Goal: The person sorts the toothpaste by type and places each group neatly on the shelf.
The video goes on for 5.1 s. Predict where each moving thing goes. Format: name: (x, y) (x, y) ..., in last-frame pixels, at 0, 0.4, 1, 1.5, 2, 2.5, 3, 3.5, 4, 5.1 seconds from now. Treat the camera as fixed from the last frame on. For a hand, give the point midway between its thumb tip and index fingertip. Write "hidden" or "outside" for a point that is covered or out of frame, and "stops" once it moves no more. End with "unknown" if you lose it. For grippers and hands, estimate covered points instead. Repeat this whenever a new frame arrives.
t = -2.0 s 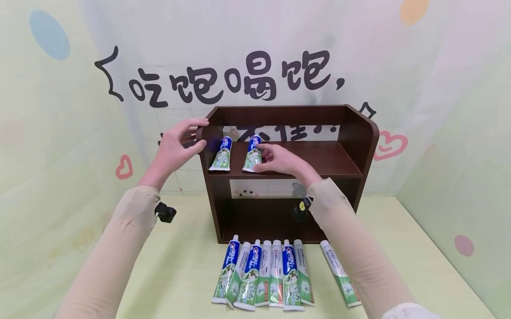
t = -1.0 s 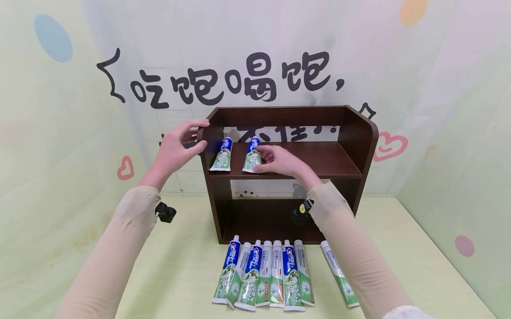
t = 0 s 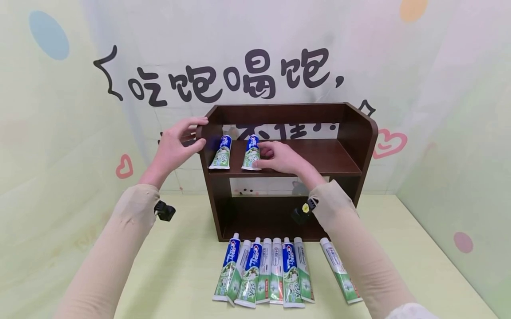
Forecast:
right hand: (246, 155) (253, 152) (263, 169) (270, 189) (274, 208) (276, 222) (278, 236) (278, 248) (280, 257) (279, 265)

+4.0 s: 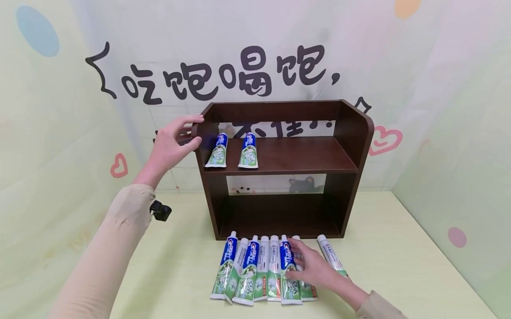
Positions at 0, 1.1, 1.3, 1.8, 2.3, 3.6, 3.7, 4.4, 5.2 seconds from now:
blue and green Crest toothpaste tube: (288, 271) (288, 271) (289, 271) (288, 271) (287, 270) (285, 264) (285, 262) (287, 238) (290, 170)
right hand: (277, 255) (276, 263) (275, 263) (276, 261) (277, 258) (278, 258) (278, 257) (280, 232) (284, 168)

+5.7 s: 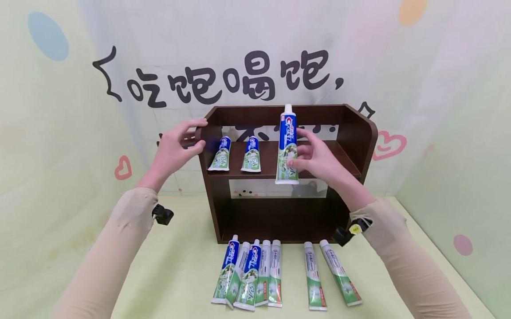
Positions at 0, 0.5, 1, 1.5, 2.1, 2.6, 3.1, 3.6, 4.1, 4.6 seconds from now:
blue and green Crest toothpaste tube: (287, 146) (283, 135) (282, 140) (281, 142) (282, 148) (282, 152) stops
right hand: (282, 145) (278, 133) (277, 138) (275, 141) (276, 144) (275, 149) (274, 152) stops

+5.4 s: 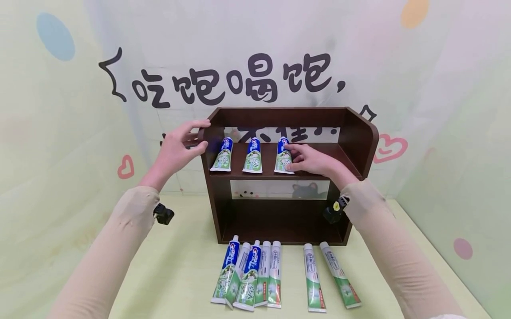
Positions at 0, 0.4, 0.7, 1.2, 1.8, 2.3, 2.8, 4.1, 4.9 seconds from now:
right hand: (276, 156) (276, 156) (276, 151) (278, 143) (276, 151) (264, 168) (254, 186) (244, 222) (241, 245)

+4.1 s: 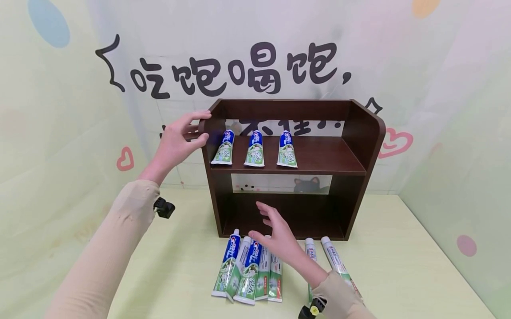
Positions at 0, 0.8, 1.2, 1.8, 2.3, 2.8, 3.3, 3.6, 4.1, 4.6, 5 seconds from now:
white and green toothpaste tube: (264, 269) (264, 269) (264, 269) (265, 268) (269, 269) (269, 269) (276, 269) (279, 269) (280, 283) stops
white and green toothpaste tube: (275, 269) (275, 269) (275, 269) (278, 269) (284, 269) (284, 269) (290, 269) stops
right hand: (245, 217) (242, 240) (242, 248) (247, 257) (253, 256) (250, 256) (255, 258) (258, 259) (248, 253) (241, 253) (240, 255)

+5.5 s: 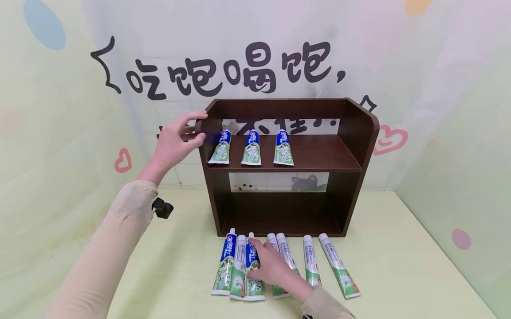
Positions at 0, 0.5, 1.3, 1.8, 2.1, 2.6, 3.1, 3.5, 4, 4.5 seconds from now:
blue and green Crest toothpaste tube: (253, 268) (252, 267) (250, 269) (251, 269) (250, 268) (254, 262) (267, 244) (280, 222) (302, 179) (314, 146)
right hand: (240, 255) (241, 253) (242, 258) (244, 262) (243, 264) (248, 253) (260, 236) (273, 215) (295, 174) (308, 141)

